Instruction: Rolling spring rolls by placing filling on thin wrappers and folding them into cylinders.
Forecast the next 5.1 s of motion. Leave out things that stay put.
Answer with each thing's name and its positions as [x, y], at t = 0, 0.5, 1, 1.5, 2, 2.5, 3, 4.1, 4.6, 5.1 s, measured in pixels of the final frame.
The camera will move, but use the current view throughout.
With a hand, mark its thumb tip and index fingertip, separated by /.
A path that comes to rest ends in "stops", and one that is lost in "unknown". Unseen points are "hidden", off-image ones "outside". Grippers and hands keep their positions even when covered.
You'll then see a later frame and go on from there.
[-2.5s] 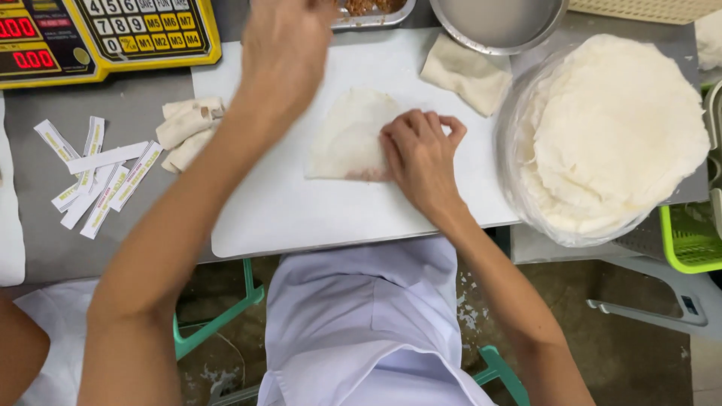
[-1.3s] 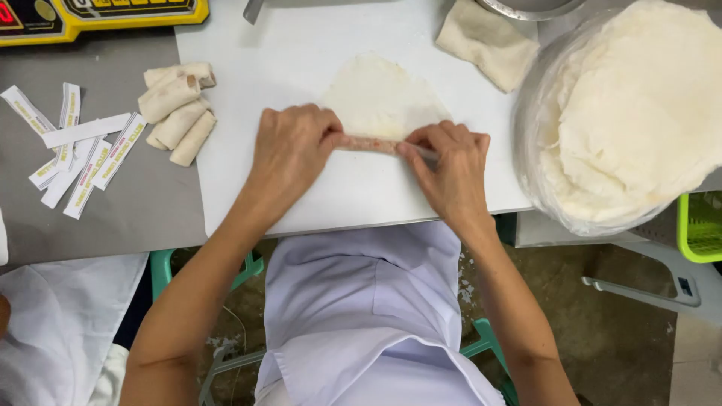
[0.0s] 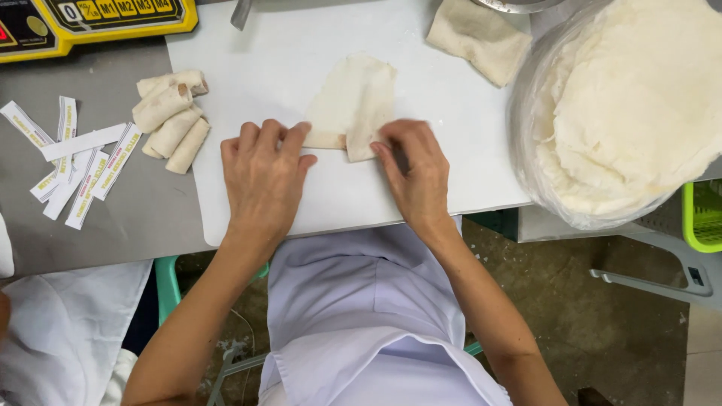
thin spring roll wrapper: [352, 118] [362, 111] [372, 113] [369, 109] [373, 102] [375, 95] [375, 93] [390, 127] [375, 139] [377, 143]
left hand: [310, 160]/[307, 129] [352, 144]/[359, 143] [362, 119]/[361, 122] [362, 151]/[359, 132] [360, 116]/[360, 111] [368, 119]/[375, 115] [364, 96]/[368, 89] [373, 150]/[374, 147] unknown
right hand: [372, 142]/[388, 125] [363, 146]/[360, 127] [376, 152]/[370, 131] [377, 140]/[374, 126] [382, 114]/[397, 102] [394, 116]/[390, 114] [396, 96]/[383, 90] [353, 211]/[387, 137] [337, 197]/[372, 126] [342, 195]/[379, 126]

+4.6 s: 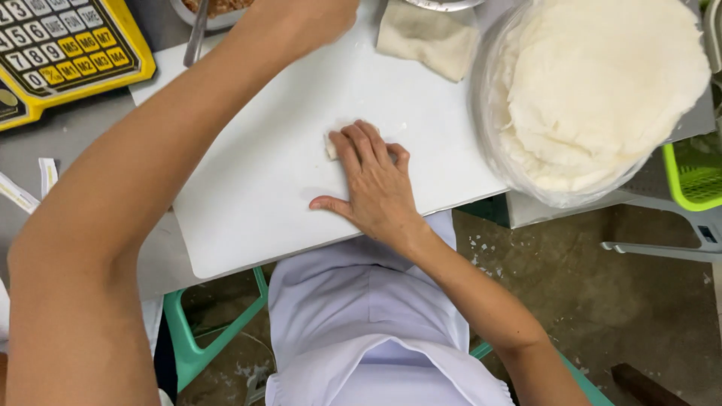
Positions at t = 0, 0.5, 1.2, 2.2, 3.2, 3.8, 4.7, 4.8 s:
thin spring roll wrapper: [336, 147] [334, 151] [350, 144] [359, 121] [199, 187] [186, 196] stops
right hand: [307, 208]/[332, 135] [311, 205]/[335, 134] [322, 228]/[338, 155] [355, 125]/[349, 104] [296, 292]/[245, 248] [506, 126]/[520, 79] [544, 97]/[563, 64] [540, 95]/[556, 59]

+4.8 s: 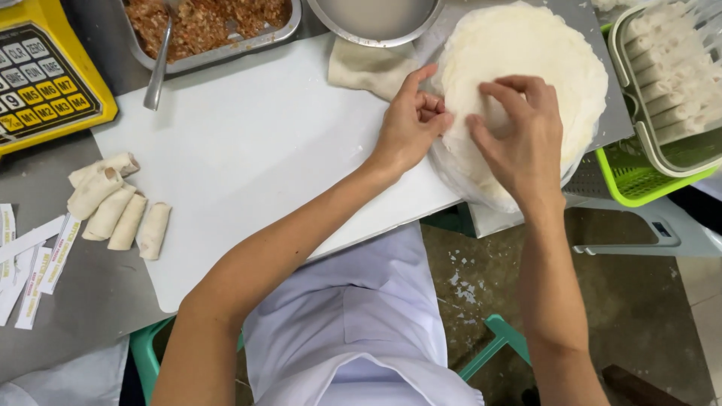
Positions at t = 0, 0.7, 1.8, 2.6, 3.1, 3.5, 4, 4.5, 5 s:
thin spring roll wrapper: [522, 81] [528, 80] hidden hidden [359, 134] [320, 192] [280, 121] [278, 179] [276, 172]
left hand: [451, 118]/[436, 67] [446, 114]/[441, 75] [508, 146]/[508, 164] [514, 102]/[531, 21] [344, 116]/[345, 115] [335, 162]/[353, 136] [237, 94]/[217, 92] [308, 260]/[296, 254] [267, 233]/[232, 181]
right hand: [473, 117]/[481, 86] [548, 136]/[551, 131] unknown

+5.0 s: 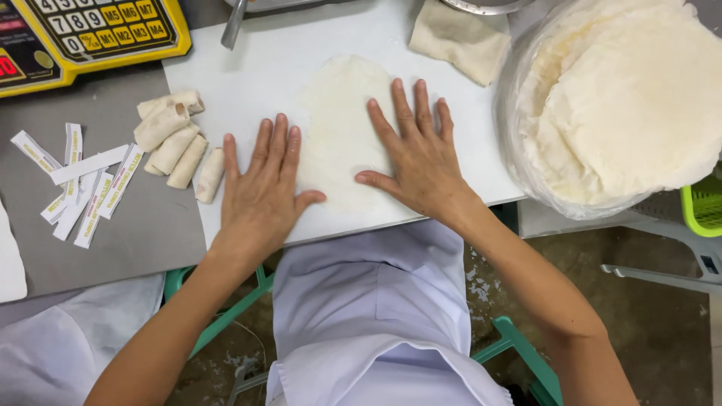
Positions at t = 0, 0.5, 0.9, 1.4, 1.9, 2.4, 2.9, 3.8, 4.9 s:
thin spring roll wrapper: [344, 130] [352, 115] [352, 120] [356, 121] [352, 129] stops
metal fork: [235, 23] [235, 23] [235, 23] [235, 23] [235, 23] [235, 23] [248, 2] outside [329, 158]
torn wrapper scrap: hidden [288, 172] [261, 177] [128, 175] [321, 154] [345, 143] hidden hidden hidden
left hand: [324, 192]/[297, 132] [272, 166]/[274, 168] [223, 171]/[228, 169] [92, 159]/[99, 168] [315, 146]/[307, 144] [301, 52]/[311, 35] [208, 0]/outside outside [288, 171]/[318, 154]
right hand: [352, 179]/[369, 103] [294, 169]/[284, 124] [286, 180]/[274, 129] [275, 218]/[274, 133] [331, 211]/[331, 204] [359, 151]/[349, 136] [378, 149]/[351, 145] [357, 223]/[362, 177] [362, 237]/[364, 190]

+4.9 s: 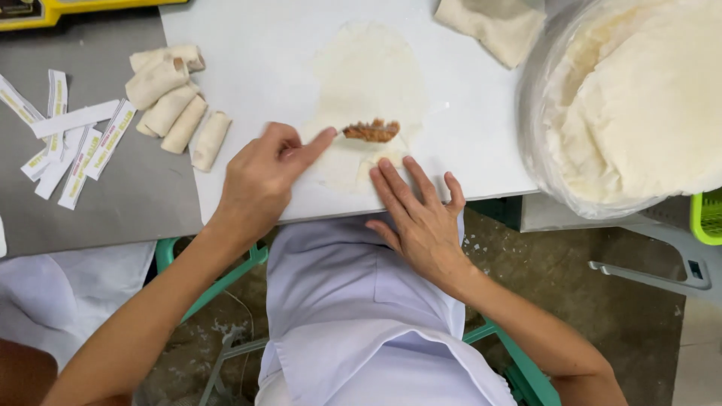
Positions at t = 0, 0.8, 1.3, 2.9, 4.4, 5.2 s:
thin spring roll wrapper: [367, 107] [361, 110] [359, 100] [357, 83] [364, 87] [355, 68]
metal fork: [338, 134] [296, 145] [296, 146] outside stops
dollop of meat filling: [372, 132] [346, 141] [346, 141] [362, 112] [364, 111] [355, 108]
left hand: [293, 145]/[327, 129] [257, 191]/[283, 144] [262, 190]/[286, 146] unknown
right hand: [365, 222]/[372, 172] [376, 173]/[374, 174] [353, 139]/[353, 137] [400, 72]/[395, 69] [411, 110]/[425, 103] [388, 114]/[388, 90]

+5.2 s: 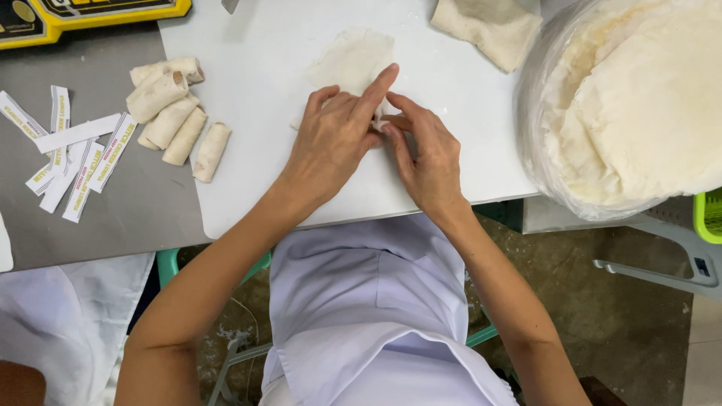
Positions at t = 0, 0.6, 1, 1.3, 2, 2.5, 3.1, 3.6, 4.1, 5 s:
thin spring roll wrapper: [355, 79] [351, 90] [363, 81] [364, 84] [363, 82] [366, 81] [364, 74] [363, 69] [358, 63] [375, 117]
left hand: [379, 136]/[389, 75] [312, 126]/[312, 123] [355, 125]/[358, 127] [358, 122]/[351, 116] [348, 100]/[356, 102] [344, 92]/[359, 94] [357, 94]/[372, 86] [354, 75]/[358, 72] [336, 83]/[345, 62] outside
right hand: [389, 123]/[388, 99] [369, 126]/[362, 114] [372, 127]/[359, 93] [367, 126]/[362, 111] [366, 101]/[376, 84] [385, 103]/[376, 99] [386, 104]/[380, 92] [390, 71]/[372, 58] [389, 72]/[366, 58] [343, 178]/[380, 100]

